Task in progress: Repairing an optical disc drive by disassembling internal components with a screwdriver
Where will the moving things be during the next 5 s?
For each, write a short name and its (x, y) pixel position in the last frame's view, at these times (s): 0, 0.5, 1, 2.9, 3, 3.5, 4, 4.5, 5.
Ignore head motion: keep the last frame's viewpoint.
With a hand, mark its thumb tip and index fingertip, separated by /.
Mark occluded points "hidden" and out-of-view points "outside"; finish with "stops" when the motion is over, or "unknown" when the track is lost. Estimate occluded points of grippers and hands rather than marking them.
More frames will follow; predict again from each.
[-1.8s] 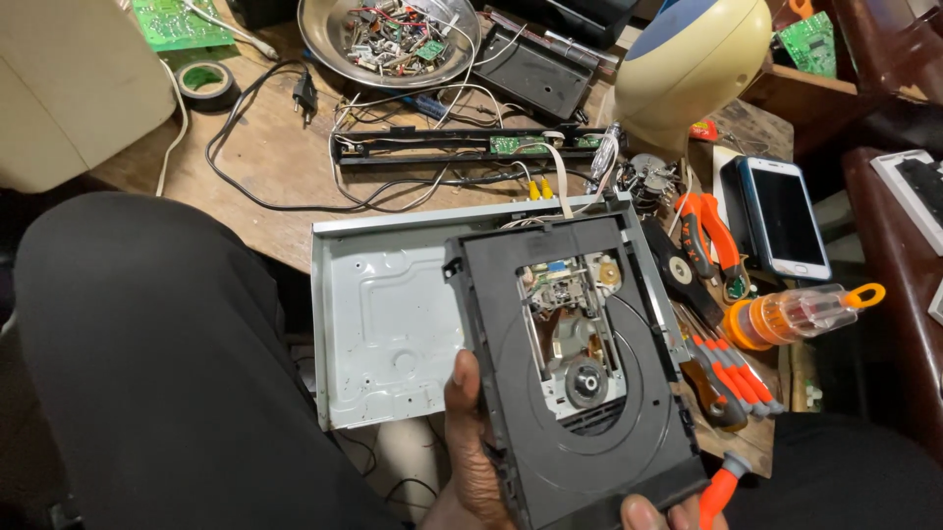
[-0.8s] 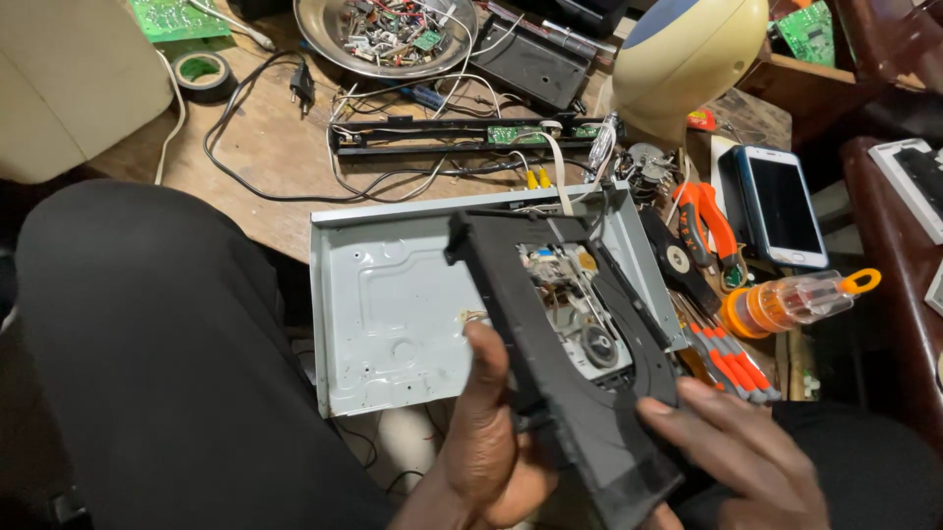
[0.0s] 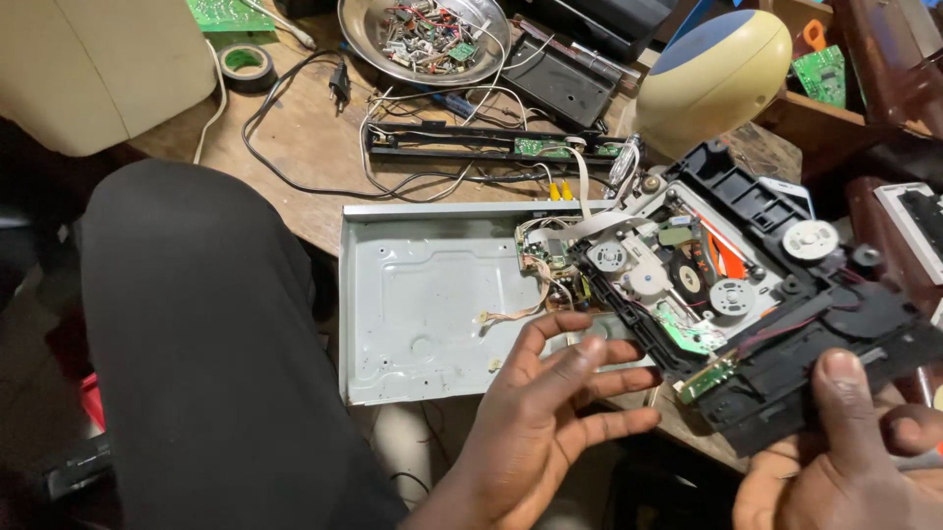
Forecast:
black optical disc drive mechanism: (744, 297) (714, 315) (701, 318) (689, 316) (689, 317) (688, 317) (682, 312) (679, 307) (679, 305)
orange and grey screwdriver: (921, 461) (876, 465) (864, 476) outside (903, 433) (874, 426) (861, 424) (853, 421) (853, 426)
small green and brown circuit board: (706, 380) (670, 375) (649, 381) (650, 383) (644, 384) (646, 383) (643, 379) (640, 387) (638, 390)
left hand: (594, 343)/(589, 329) (622, 372)/(605, 341) (641, 398)/(593, 336) (626, 392)/(587, 328) (630, 394)/(604, 326) (630, 393)/(613, 322) (619, 382)/(574, 321) (614, 388)/(574, 321) (613, 384)/(581, 315)
right hand: (837, 351)/(888, 379) (795, 373)/(838, 456) (755, 392)/(837, 397) outside/(935, 401) (910, 440)/(898, 421) (844, 379)/(825, 400) (838, 377)/(819, 391) (849, 375)/(822, 384) (846, 382)/(814, 389)

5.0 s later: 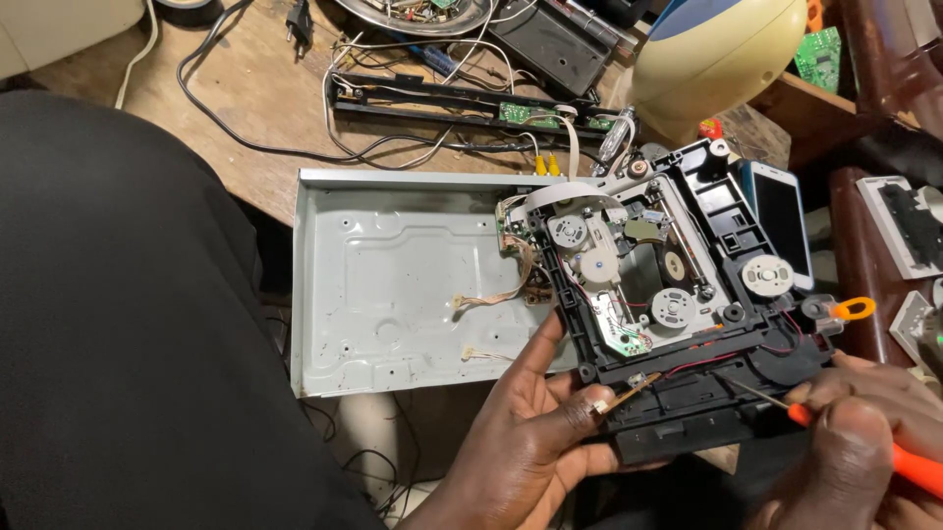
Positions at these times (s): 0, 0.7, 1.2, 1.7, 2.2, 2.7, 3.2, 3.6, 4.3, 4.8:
black optical disc drive mechanism: (681, 302) (681, 301) (670, 288) (665, 291) (647, 285) (647, 284) (650, 284) (643, 283) stops
orange and grey screwdriver: (869, 449) (884, 452) (936, 468) (867, 513) (759, 481) (883, 516) (877, 517) (864, 523) outside outside
small green and brown circuit board: (629, 393) (624, 393) (608, 376) (627, 374) (642, 380) (727, 410) (709, 402) (704, 413) stops
left hand: (605, 389)/(568, 306) (596, 387)/(547, 321) (601, 391)/(547, 307) (598, 379)/(543, 310) (597, 377)/(557, 289) (595, 372)/(541, 292) (599, 370)/(560, 286) (595, 369)/(558, 285) (590, 368)/(548, 287) (591, 371)/(535, 291)
right hand: (869, 402)/(825, 403) (866, 394)/(818, 397) (856, 401)/(854, 360) (740, 403)/(784, 503) (652, 406)/(689, 477) (775, 437)/(847, 489) (757, 448)/(816, 509) (746, 446)/outside (739, 446)/outside (720, 448)/outside

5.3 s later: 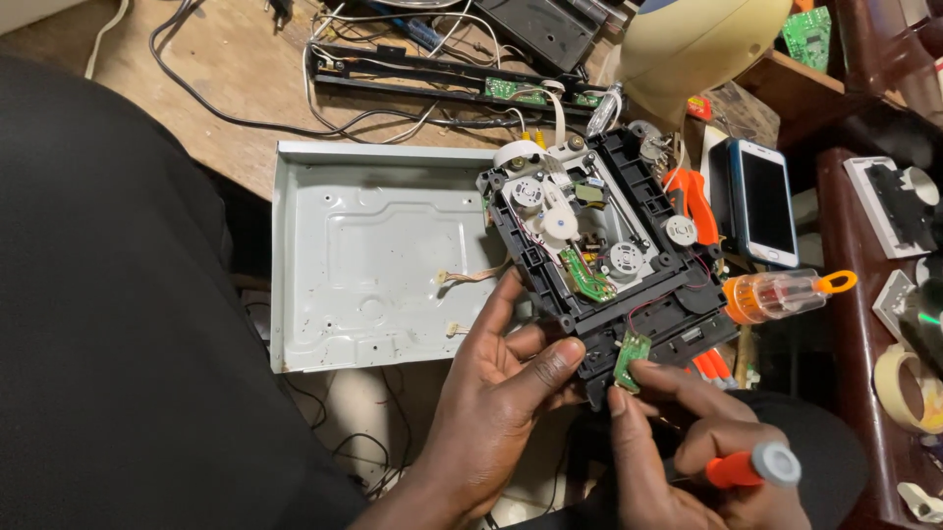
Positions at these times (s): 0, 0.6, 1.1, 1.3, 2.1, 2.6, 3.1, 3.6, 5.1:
orange and grey screwdriver: (722, 471) (716, 458) (720, 446) (732, 447) (717, 439) (697, 440) (678, 435) (699, 432) (849, 417)
small green and brown circuit board: (632, 361) (615, 359) (612, 361) (613, 359) (612, 355) (610, 360) (611, 363) (613, 358) (605, 361)
left hand: (577, 344)/(536, 260) (577, 346)/(541, 257) (579, 348)/(544, 257) (579, 349)/(538, 258) (576, 348)/(540, 262) (577, 354)/(541, 272) (576, 357)/(542, 278) (576, 353)/(538, 276) (576, 357)/(529, 282)
right hand: (627, 399)/(683, 497) (608, 394)/(655, 478) (618, 391)/(669, 461) (628, 392)/(668, 446) (608, 385)/(665, 452) (593, 388)/(654, 331) (583, 390)/(640, 339) (592, 394)/(637, 329) (792, 351)/(792, 361)

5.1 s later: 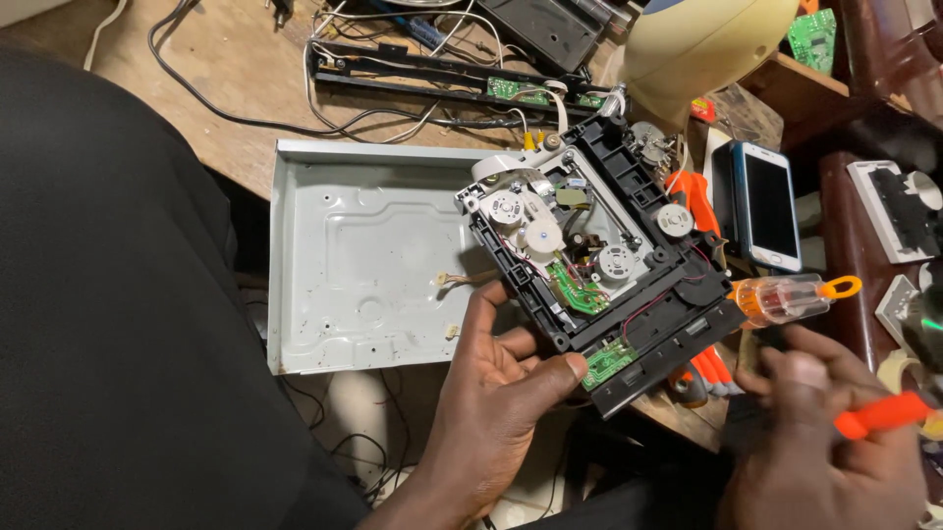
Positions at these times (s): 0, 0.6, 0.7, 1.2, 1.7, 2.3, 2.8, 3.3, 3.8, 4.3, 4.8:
black optical disc drive mechanism: (606, 262) (604, 261) (605, 261) (620, 267) (631, 265) (625, 266) (623, 263) (619, 260) (631, 258) (630, 269) (627, 265)
orange and grey screwdriver: (855, 423) (781, 381) (784, 379) (795, 389) (807, 394) (803, 391) (798, 392) (846, 456) (820, 360) (792, 369) (798, 376)
left hand: (579, 359)/(531, 283) (577, 358)/(529, 282) (577, 359)/(528, 283) (578, 366)/(535, 285) (575, 368)/(515, 282) (567, 362)/(519, 290) (567, 362)/(513, 296) (564, 350)/(510, 294) (565, 354)/(518, 291) stops
right hand: (797, 354)/(796, 365) (729, 340)/(744, 340) (736, 337)/(747, 334) (770, 350)/(750, 368) (783, 352)/(768, 322) (779, 345)/(742, 353) (774, 340)/(754, 326) (762, 355)/(748, 376) (757, 370)/(767, 260) (746, 375)/(760, 358) (739, 367)/(769, 390)

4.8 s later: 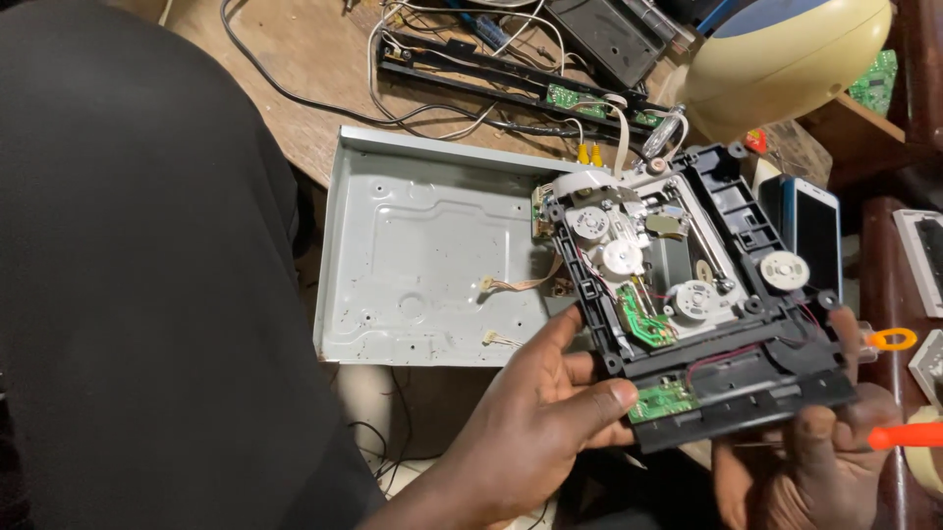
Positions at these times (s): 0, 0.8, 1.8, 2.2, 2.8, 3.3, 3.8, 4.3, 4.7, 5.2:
black optical disc drive mechanism: (697, 297) (688, 290) (662, 277) (662, 273) (666, 279) (667, 277) (671, 279) (671, 284) (676, 286) (679, 291)
orange and grey screwdriver: (880, 437) (861, 455) (856, 441) (842, 429) (854, 438) (850, 433) (858, 444) (862, 449) (853, 452) (855, 451)
small green and brown circuit board: (662, 400) (656, 399) (638, 383) (639, 380) (641, 384) (638, 380) (640, 384) (642, 389) (648, 391) (649, 395)
left hand: (625, 382)/(566, 312) (620, 381)/(573, 308) (606, 368)/(585, 291) (607, 367)/(568, 287) (610, 370)/(562, 291) (607, 368)/(561, 291) (610, 371)/(551, 292) (615, 374)/(585, 297) (616, 373)/(571, 293) (622, 377)/(601, 299)
right hand: (813, 418)/(844, 447) (758, 399)/(819, 445) (837, 423)/(806, 378) (786, 392)/(799, 369) (799, 394)/(784, 374) (802, 394)/(775, 382) (805, 401)/(774, 400) (813, 394)/(788, 394) (805, 407)/(789, 402) (803, 402)/(786, 405)

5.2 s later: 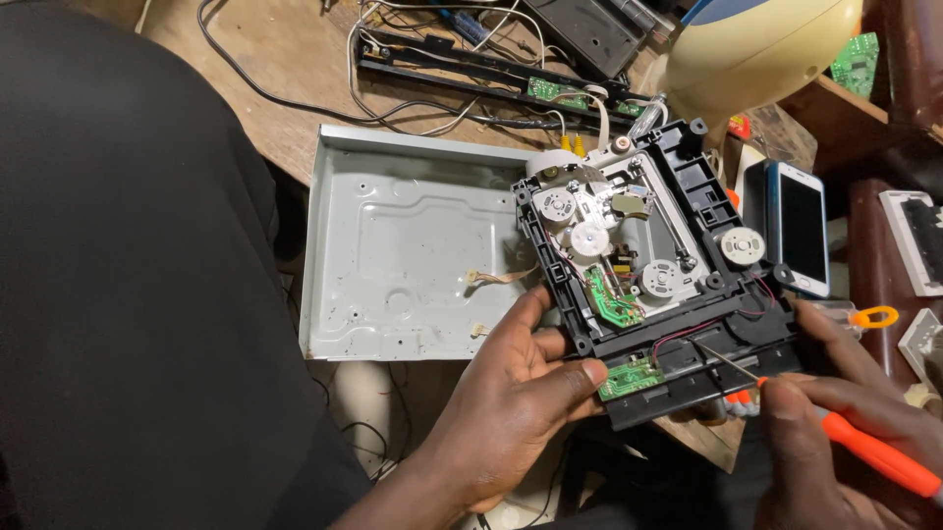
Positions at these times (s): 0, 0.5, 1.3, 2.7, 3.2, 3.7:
orange and grey screwdriver: (831, 424) (862, 427) (863, 436) (861, 443) (873, 442) (874, 444)
left hand: (602, 361)/(582, 286) (602, 364)/(550, 286) (603, 362)/(571, 283) (598, 366)/(539, 293) (598, 368)/(549, 289) (598, 371)/(541, 294)
right hand: (780, 378)/(765, 382) (805, 380)/(786, 390) (822, 378)/(797, 418) (819, 393)/(791, 408) (828, 394)/(798, 416) (837, 399)/(806, 403)

